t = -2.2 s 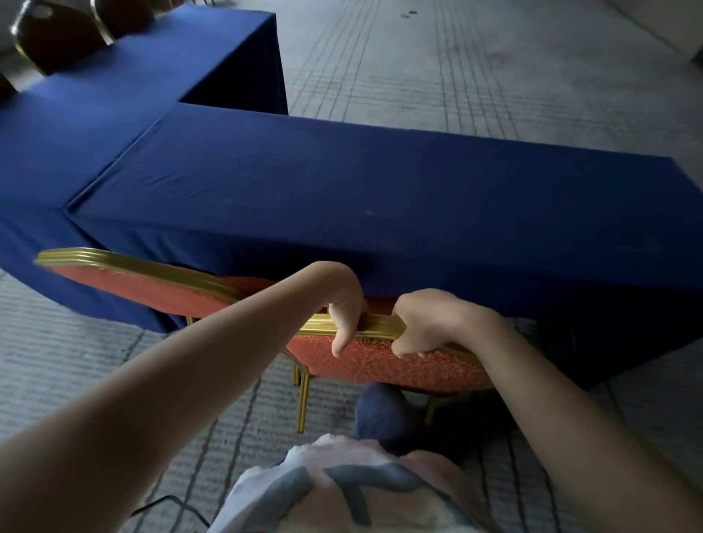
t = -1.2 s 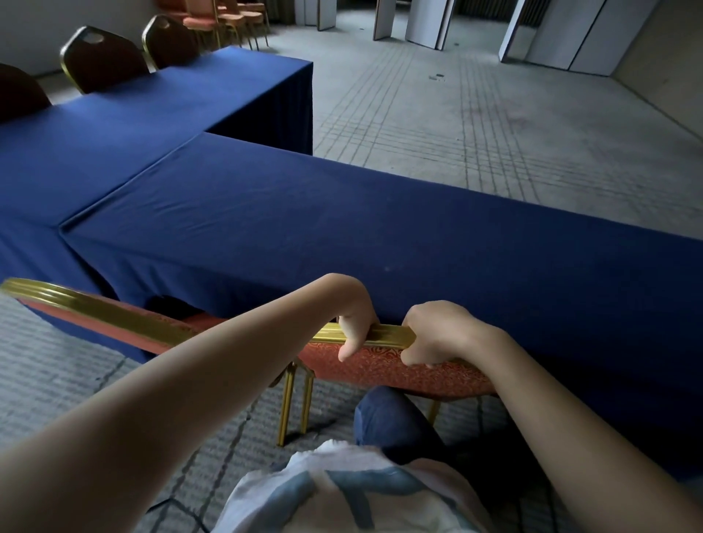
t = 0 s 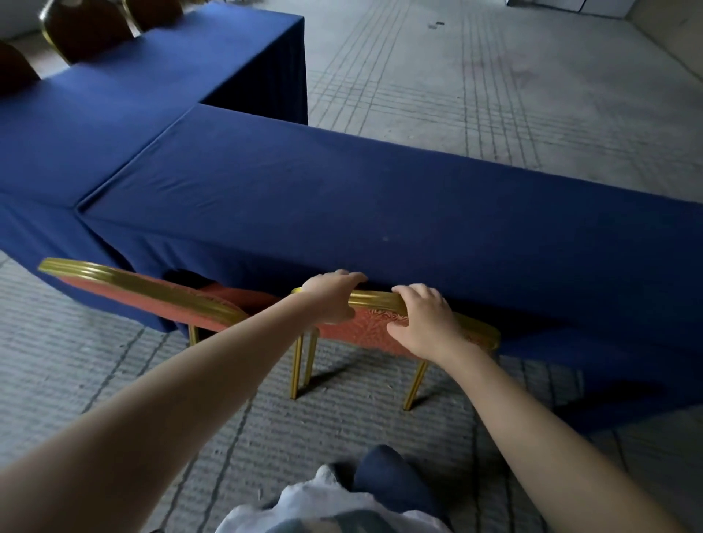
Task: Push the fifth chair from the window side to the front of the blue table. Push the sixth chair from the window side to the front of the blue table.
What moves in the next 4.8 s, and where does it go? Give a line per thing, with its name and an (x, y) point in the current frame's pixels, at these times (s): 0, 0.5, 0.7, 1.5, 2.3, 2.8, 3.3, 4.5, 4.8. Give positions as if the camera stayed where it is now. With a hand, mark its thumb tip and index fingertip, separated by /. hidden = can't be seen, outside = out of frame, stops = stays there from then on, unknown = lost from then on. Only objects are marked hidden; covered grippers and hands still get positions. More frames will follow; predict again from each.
orange banquet chair with gold frame: (379, 327) (398, 325) (398, 325) (398, 325) (398, 325) (398, 325) (398, 325) (398, 325) hidden
orange banquet chair with gold frame: (143, 299) (143, 299) (143, 299) (141, 307) (167, 304) (180, 285) (183, 288) (206, 268) (206, 268)
left hand: (353, 310)/(365, 270) (248, 314)/(250, 279) (182, 323)/(181, 276) (69, 284)/(103, 262) (77, 289)/(113, 281) (93, 253)/(132, 252) (98, 265)/(142, 253) outside outside
right hand: (386, 319)/(394, 285) (286, 330)/(287, 287) (209, 339)/(211, 292) (94, 292)/(114, 272) (113, 301)/(129, 291) (129, 269)/(143, 260) (116, 272)/(137, 261) outside outside

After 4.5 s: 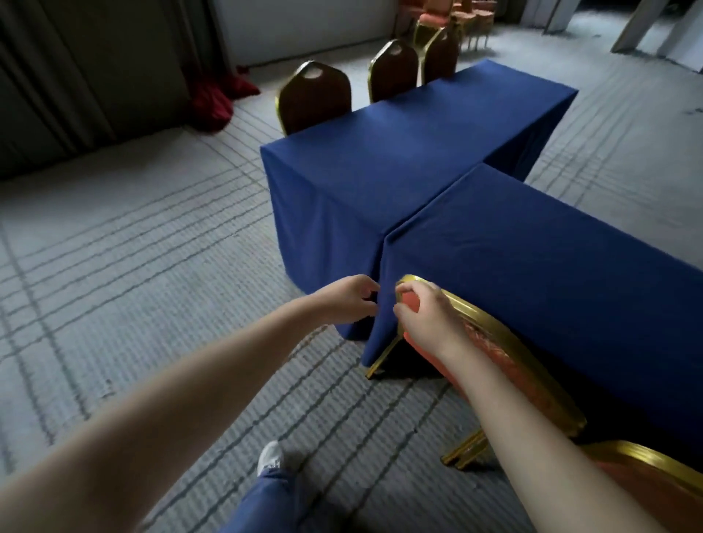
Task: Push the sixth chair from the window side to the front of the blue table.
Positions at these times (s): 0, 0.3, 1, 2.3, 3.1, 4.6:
left hand: (372, 310)/(377, 295) (247, 256)/(245, 237) (115, 149)/(119, 143) (221, 20)/(225, 18) outside outside
right hand: (398, 304)/(397, 288) (281, 255)/(285, 236) (147, 135)/(156, 125) (238, 19)/(246, 21) outside outside

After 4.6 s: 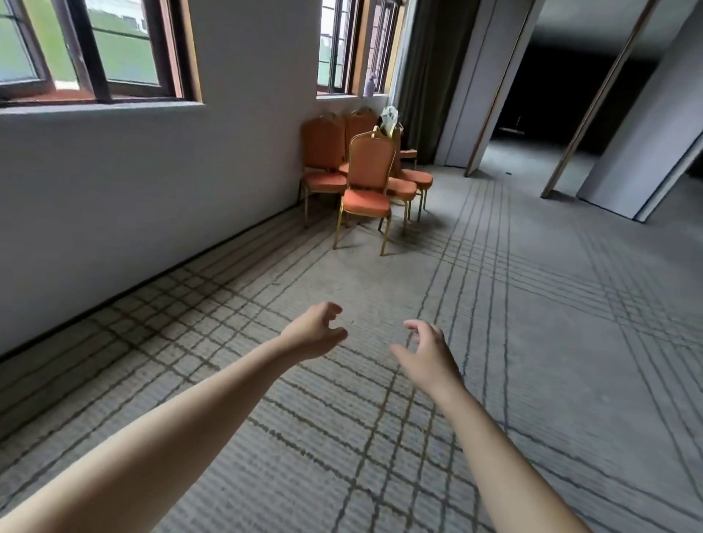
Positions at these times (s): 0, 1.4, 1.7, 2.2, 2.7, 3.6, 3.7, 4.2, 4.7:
left hand: (345, 331)/(339, 309) (412, 163)/(409, 160) (412, 153)/(409, 151) (407, 136)/(404, 135) (393, 127)/(389, 127) (384, 132)/(375, 135) (385, 129)/(376, 133) (390, 122)/(381, 127) (389, 127)/(384, 127)
right hand: (392, 339)/(405, 320) (426, 156)/(428, 151) (424, 147)/(425, 143) (418, 133)/(417, 129) (399, 124)/(398, 122) (380, 128)/(380, 130) (381, 126)/(381, 129) (384, 120)/(385, 124) (391, 120)/(391, 115)

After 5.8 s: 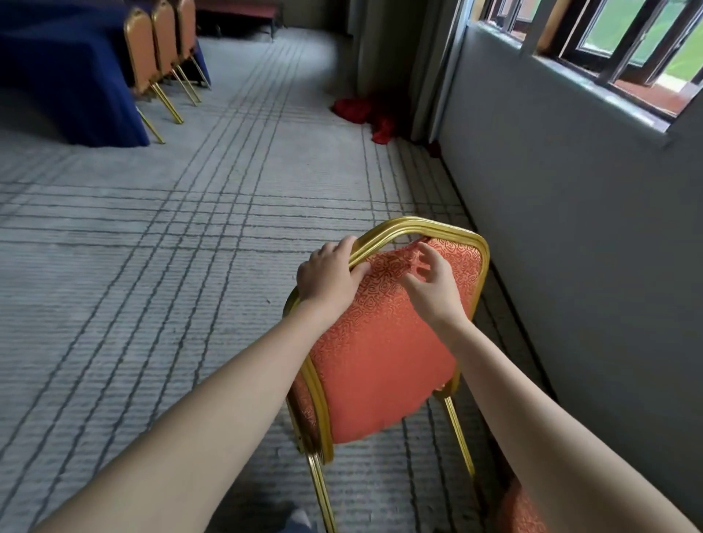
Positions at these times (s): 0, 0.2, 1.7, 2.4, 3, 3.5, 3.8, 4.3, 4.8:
orange banquet chair with gold frame: (379, 352) (375, 343) (366, 328) (354, 311) (247, 229) (149, 171) (93, 154) outside outside
left hand: (366, 258)/(349, 234) (365, 247)/(347, 234) (365, 221)/(334, 234) (330, 203)/(306, 213) (194, 113)/(166, 125) (67, 52)/(40, 65) outside outside outside
right hand: (402, 274)/(416, 241) (405, 252)/(420, 217) (398, 210)/(397, 202) (363, 192)/(372, 193) (225, 108)/(234, 108) (96, 47)/(106, 49) (24, 31)/(34, 32) outside outside

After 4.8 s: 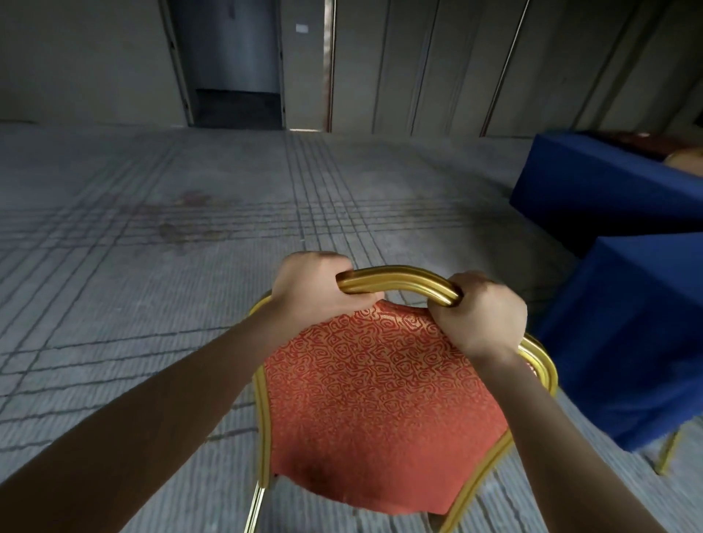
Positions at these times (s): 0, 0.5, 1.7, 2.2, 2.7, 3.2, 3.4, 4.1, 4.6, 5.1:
orange banquet chair with gold frame: (382, 407) (407, 217) (430, 124) (436, 108) (448, 98) (460, 92) (466, 90) (501, 90) (536, 91) (577, 95)
left hand: (376, 290)/(331, 288) (407, 165)/(383, 165) (431, 100)/(419, 102) (436, 89)/(428, 90) (449, 82)/(442, 83) (461, 79)/(455, 79) (469, 77)/(463, 78) (506, 79)/(501, 79) (545, 82)/(542, 82) (589, 86)/(587, 87)
right hand: (435, 300)/(445, 304) (435, 173)/(440, 175) (444, 105)/(446, 106) (448, 93)/(450, 93) (458, 86)/(460, 86) (470, 81)/(471, 82) (478, 81)/(479, 82) (514, 82)/(515, 82) (551, 85)/(552, 86) (593, 90)/(593, 89)

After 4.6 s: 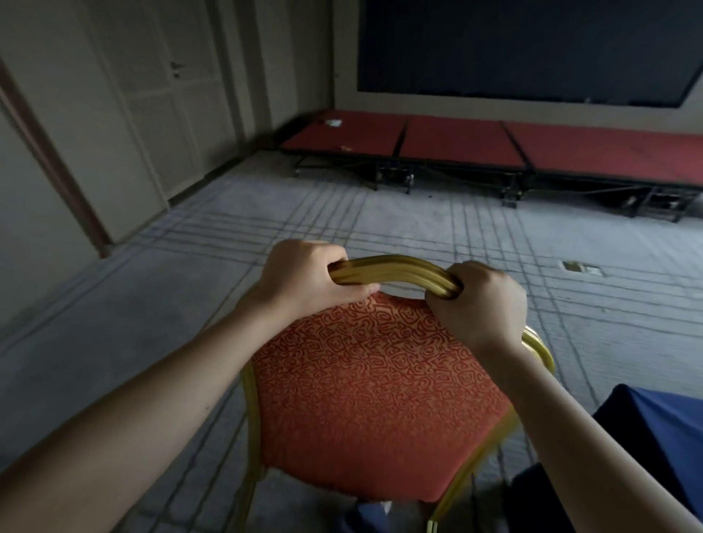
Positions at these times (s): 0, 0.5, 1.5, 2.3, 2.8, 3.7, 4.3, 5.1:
orange banquet chair with gold frame: (373, 396) (471, 216) (657, 180) outside outside outside outside outside
left hand: (373, 285)/(332, 279) (485, 163)/(461, 162) outside/(702, 148) outside outside outside outside outside
right hand: (434, 292)/(449, 297) (518, 177)/(529, 176) outside outside outside outside outside outside

